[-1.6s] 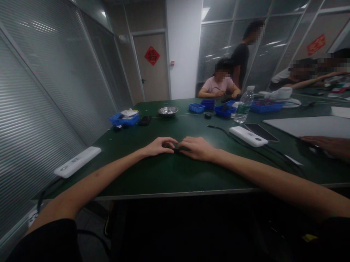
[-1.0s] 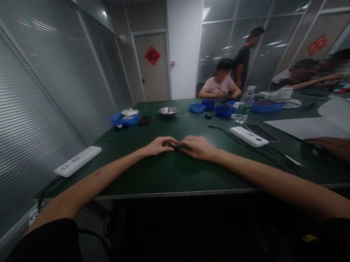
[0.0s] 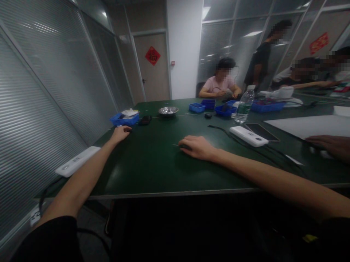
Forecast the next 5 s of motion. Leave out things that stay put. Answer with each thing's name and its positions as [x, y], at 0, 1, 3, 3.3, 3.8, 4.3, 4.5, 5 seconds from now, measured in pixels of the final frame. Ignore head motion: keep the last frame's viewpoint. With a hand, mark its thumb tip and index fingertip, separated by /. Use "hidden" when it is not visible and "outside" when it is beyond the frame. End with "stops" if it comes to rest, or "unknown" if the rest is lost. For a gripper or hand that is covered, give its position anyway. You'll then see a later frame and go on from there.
small black plastic casing: hidden hidden hidden [125, 132] [161, 138] [172, 146] [175, 148] [177, 149]

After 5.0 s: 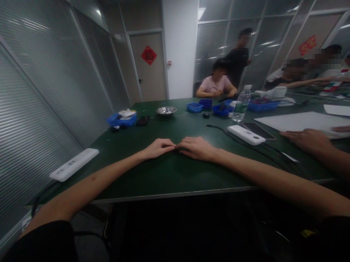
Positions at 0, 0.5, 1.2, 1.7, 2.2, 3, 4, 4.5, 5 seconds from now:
left hand: [174, 149]/[178, 150] [175, 151]/[179, 148] [175, 152]/[178, 146] [175, 151]/[178, 147] [174, 150]/[176, 148] [174, 149]/[176, 149] [174, 150]/[176, 148] [174, 150]/[178, 142] [173, 149]/[175, 147]
right hand: [182, 153]/[177, 149] [182, 151]/[177, 148] [182, 151]/[177, 147] [182, 151]/[176, 147] [183, 151]/[176, 148] [186, 152]/[178, 150] [185, 153]/[180, 150] [185, 146]/[180, 143] [188, 147]/[184, 145]

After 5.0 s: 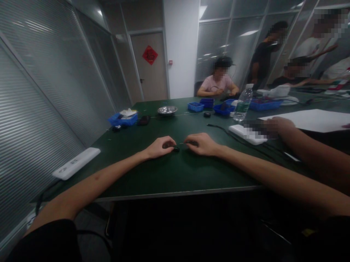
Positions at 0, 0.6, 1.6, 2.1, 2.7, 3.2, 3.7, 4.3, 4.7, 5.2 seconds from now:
small black plastic casing: [176, 148] [176, 148] [177, 148] [175, 147] [175, 147] [175, 146] [149, 129] hidden hidden hidden
tiny green circuit board: hidden hidden hidden hidden [160, 137] [160, 137] [159, 138] [160, 138] [154, 135] [147, 132]
left hand: [174, 148]/[176, 146] [175, 148]/[176, 147] [175, 148]/[178, 147] [174, 144]/[176, 146] [160, 138]/[162, 136] [175, 147]/[177, 146] [151, 131]/[152, 129] [161, 138]/[163, 137] [153, 130]/[155, 131] [143, 133]/[148, 132]

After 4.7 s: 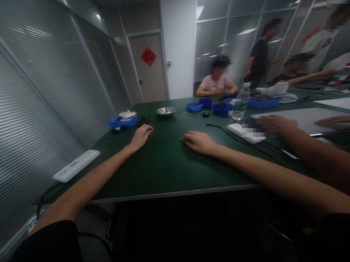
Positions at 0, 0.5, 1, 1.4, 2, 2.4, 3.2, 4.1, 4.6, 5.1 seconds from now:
tiny green circuit board: [152, 136] [146, 134] hidden hidden hidden hidden hidden hidden hidden hidden
left hand: [152, 132]/[153, 132] [141, 134]/[147, 133] [149, 134]/[149, 135] [138, 134]/[139, 132] [117, 136]/[119, 135] [118, 135]/[118, 135] unknown

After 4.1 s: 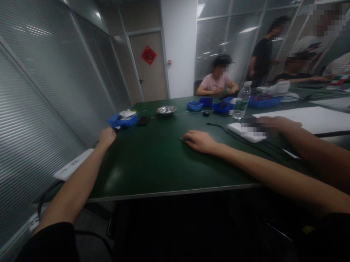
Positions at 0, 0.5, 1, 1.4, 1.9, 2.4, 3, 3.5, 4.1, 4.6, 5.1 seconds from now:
small black plastic casing: hidden hidden hidden [118, 132] [117, 132] [129, 131] [145, 130] [176, 148] [172, 144] stops
right hand: [187, 142]/[184, 139] [187, 143]/[184, 139] [187, 142]/[184, 139] [187, 143]/[184, 139] [187, 143]/[184, 139] [187, 142]/[184, 139] [187, 144]/[187, 140] [186, 147]/[184, 143] [186, 148]/[187, 146] [186, 149]/[186, 146] [185, 149]/[183, 145]

